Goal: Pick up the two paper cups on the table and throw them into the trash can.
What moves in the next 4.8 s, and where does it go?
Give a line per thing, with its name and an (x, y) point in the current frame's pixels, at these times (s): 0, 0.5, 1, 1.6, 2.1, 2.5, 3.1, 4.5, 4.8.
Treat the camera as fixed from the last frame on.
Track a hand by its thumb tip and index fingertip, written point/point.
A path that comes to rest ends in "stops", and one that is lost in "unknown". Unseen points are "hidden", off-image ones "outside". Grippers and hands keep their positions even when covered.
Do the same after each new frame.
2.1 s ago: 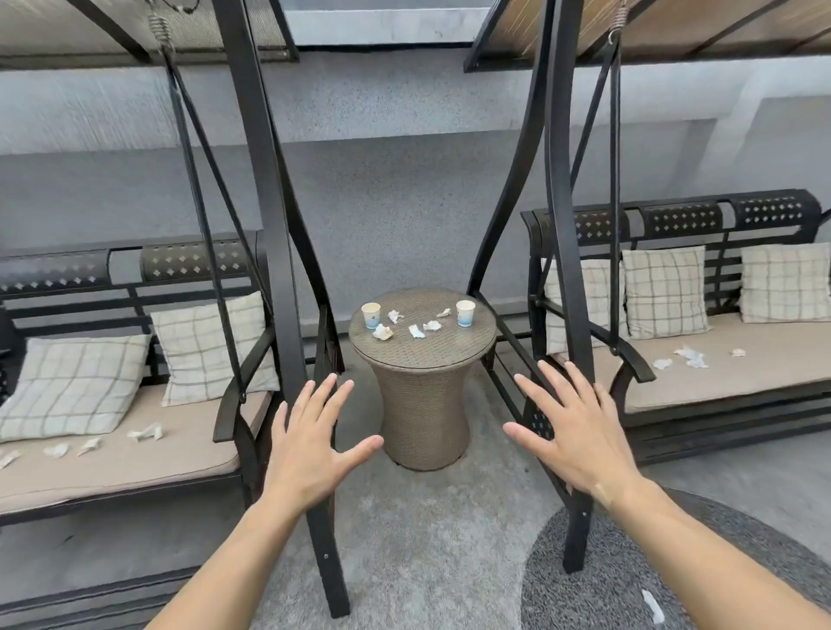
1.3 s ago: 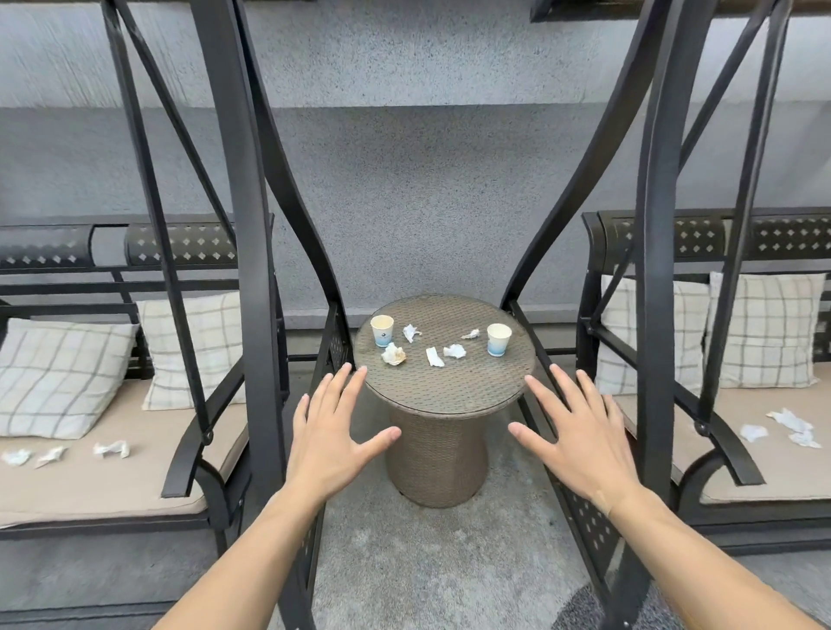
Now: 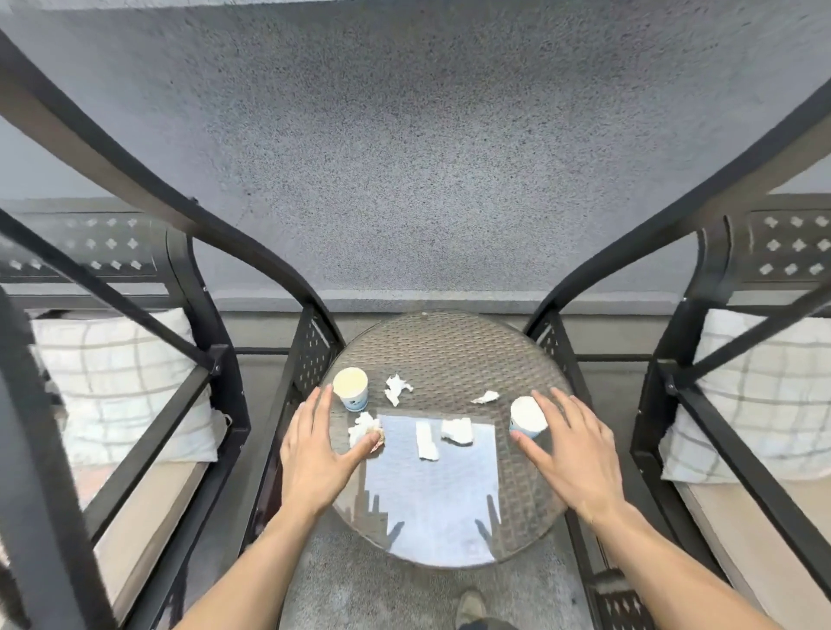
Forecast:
paper cup with brown-stained inside: (351, 388) (351, 388) (351, 388) (356, 385) (346, 372) (327, 393) (200, 618) hidden hidden
paper cup with white inside: (527, 417) (527, 417) (526, 420) (526, 425) (490, 383) (450, 360) (310, 478) hidden hidden
left hand: (374, 429)/(325, 383) (367, 398)/(323, 371) (363, 399)/(328, 367) (372, 394)/(346, 368) (360, 378)/(335, 352) (349, 396)/(308, 371) (237, 612)/(145, 609) unknown
right hand: (518, 429)/(537, 392) (508, 416)/(532, 387) (499, 431)/(535, 396) (511, 423)/(532, 394) (480, 389)/(491, 352) (446, 374)/(443, 329) (323, 501)/(278, 455) unknown

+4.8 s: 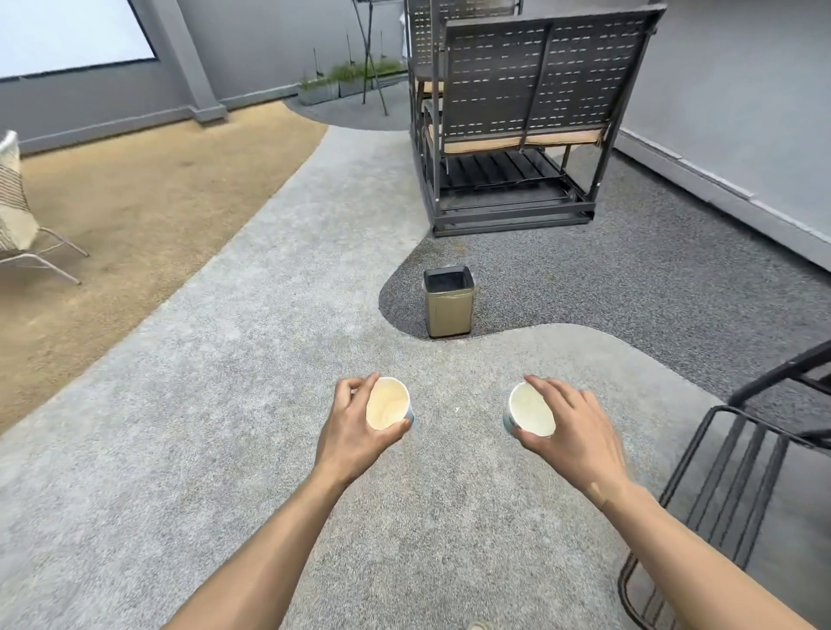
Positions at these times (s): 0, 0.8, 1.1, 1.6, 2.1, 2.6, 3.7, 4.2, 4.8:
paper cup with brown-stained inside: (388, 404) (397, 280) (397, 251) (418, 214) (427, 200) (423, 204) (440, 298) stops
paper cup with white inside: (528, 409) (482, 272) (462, 234) (468, 198) (468, 185) (458, 186) (455, 280) stops
left hand: (413, 416)/(378, 368) (411, 278)/(388, 253) (407, 247)/(389, 227) (429, 206)/(413, 191) (434, 193)/(422, 176) (427, 195)/(419, 181) (442, 288)/(438, 276) (444, 261)/(438, 252) (468, 142)/(469, 135)
right hand: (510, 422)/(527, 374) (469, 281)/(481, 252) (452, 245)/(463, 218) (463, 205)/(469, 187) (466, 194)/(469, 176) (455, 193)/(461, 177) (453, 286)/(456, 276) (454, 258)/(459, 250) (481, 143)/(492, 135)

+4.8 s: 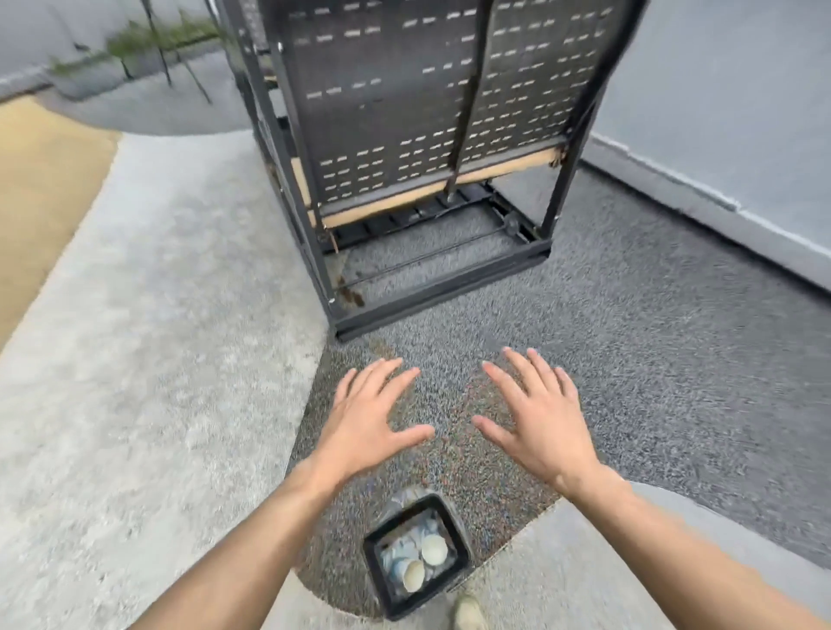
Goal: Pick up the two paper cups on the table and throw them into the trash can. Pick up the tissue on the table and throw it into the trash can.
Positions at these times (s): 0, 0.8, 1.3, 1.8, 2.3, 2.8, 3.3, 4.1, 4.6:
left hand: (435, 425)/(419, 361) outside unknown
right hand: (478, 416)/(492, 362) outside unknown

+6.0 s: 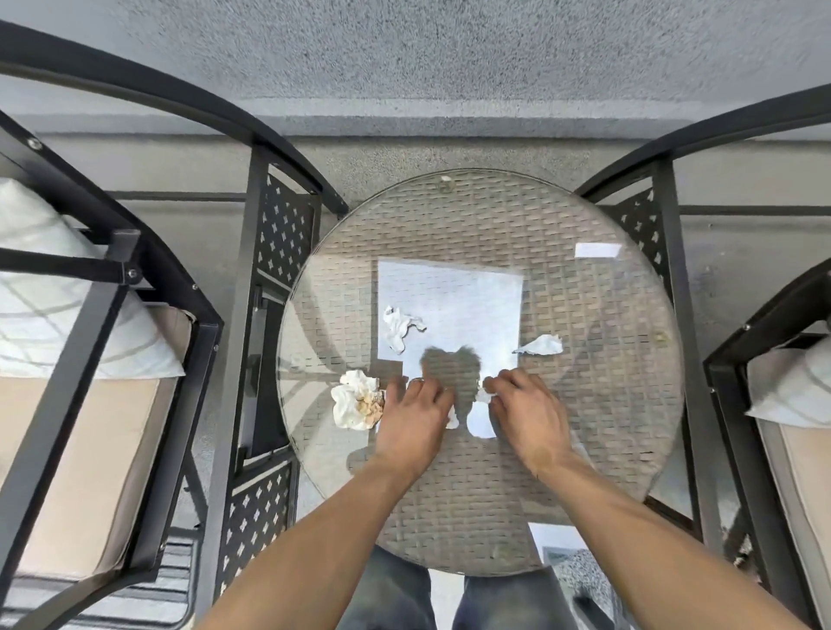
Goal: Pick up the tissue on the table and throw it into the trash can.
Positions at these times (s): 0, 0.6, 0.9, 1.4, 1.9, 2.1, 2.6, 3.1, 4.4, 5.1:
stained crumpled tissue: (357, 400) (357, 400) (357, 400) (358, 402) (378, 408) (382, 414) (305, 483) outside outside outside
twisted white tissue scrap: (401, 327) (401, 327) (399, 348) hidden hidden hidden hidden hidden hidden hidden
small tapered white tissue: (541, 346) (531, 352) (528, 360) (425, 397) (438, 439) (450, 439) (401, 456) outside outside outside
left hand: (432, 419)/(443, 398) (387, 340)/(398, 294) (385, 351)/(396, 333) (335, 400)/(334, 389) (354, 424)/(365, 415) (360, 427)/(367, 411) (299, 511)/(283, 477) outside outside unknown
right hand: (501, 399)/(487, 383) (534, 362)/(542, 324) (538, 363)/(538, 353) (430, 397)/(425, 388) (445, 437)/(446, 434) (459, 440)/(455, 430) (403, 463)/(393, 449) outside outside outside

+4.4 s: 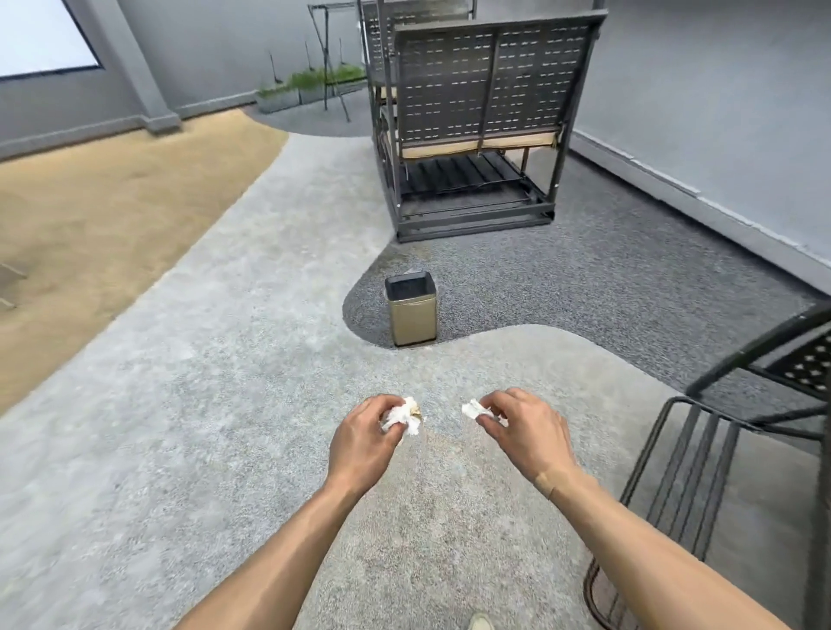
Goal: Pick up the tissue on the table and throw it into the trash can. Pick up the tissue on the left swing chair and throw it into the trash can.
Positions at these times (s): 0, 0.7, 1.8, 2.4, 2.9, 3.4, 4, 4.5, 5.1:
stained crumpled tissue: (405, 416) (390, 306) (380, 208) (388, 219) (394, 275) (402, 291) hidden hidden hidden
small tapered white tissue: (476, 409) (441, 285) (413, 194) (421, 204) (419, 261) (413, 278) hidden hidden hidden
left hand: (404, 417)/(405, 399) (391, 300)/(388, 288) (380, 197)/(380, 190) (387, 209)/(387, 202) (394, 265)/(392, 262) (400, 284)/(398, 280) (399, 251)/(396, 248) (418, 173)/(416, 166) (520, 133)/(531, 122)
right hand: (478, 411)/(482, 402) (442, 288)/(444, 283) (415, 192)/(415, 191) (423, 205)/(424, 201) (421, 261)/(423, 260) (416, 277)/(418, 276) (417, 246)/(420, 245) (430, 171)/(438, 167) (539, 136)/(560, 131)

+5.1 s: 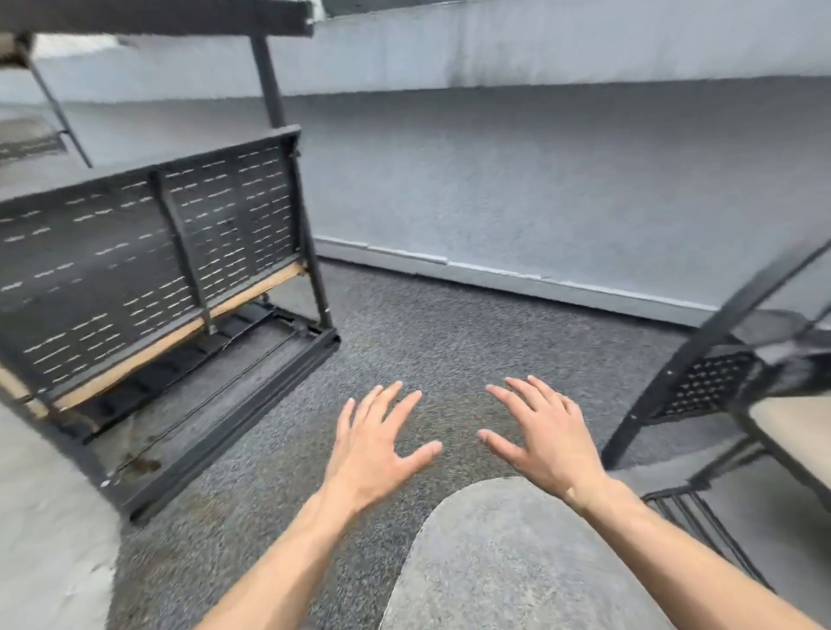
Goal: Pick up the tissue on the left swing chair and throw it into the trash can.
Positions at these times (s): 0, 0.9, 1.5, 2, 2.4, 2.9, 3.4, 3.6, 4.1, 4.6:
left hand: (437, 442)/(418, 387) outside outside outside outside outside outside outside outside outside
right hand: (483, 431)/(491, 385) outside outside outside outside outside outside outside outside outside

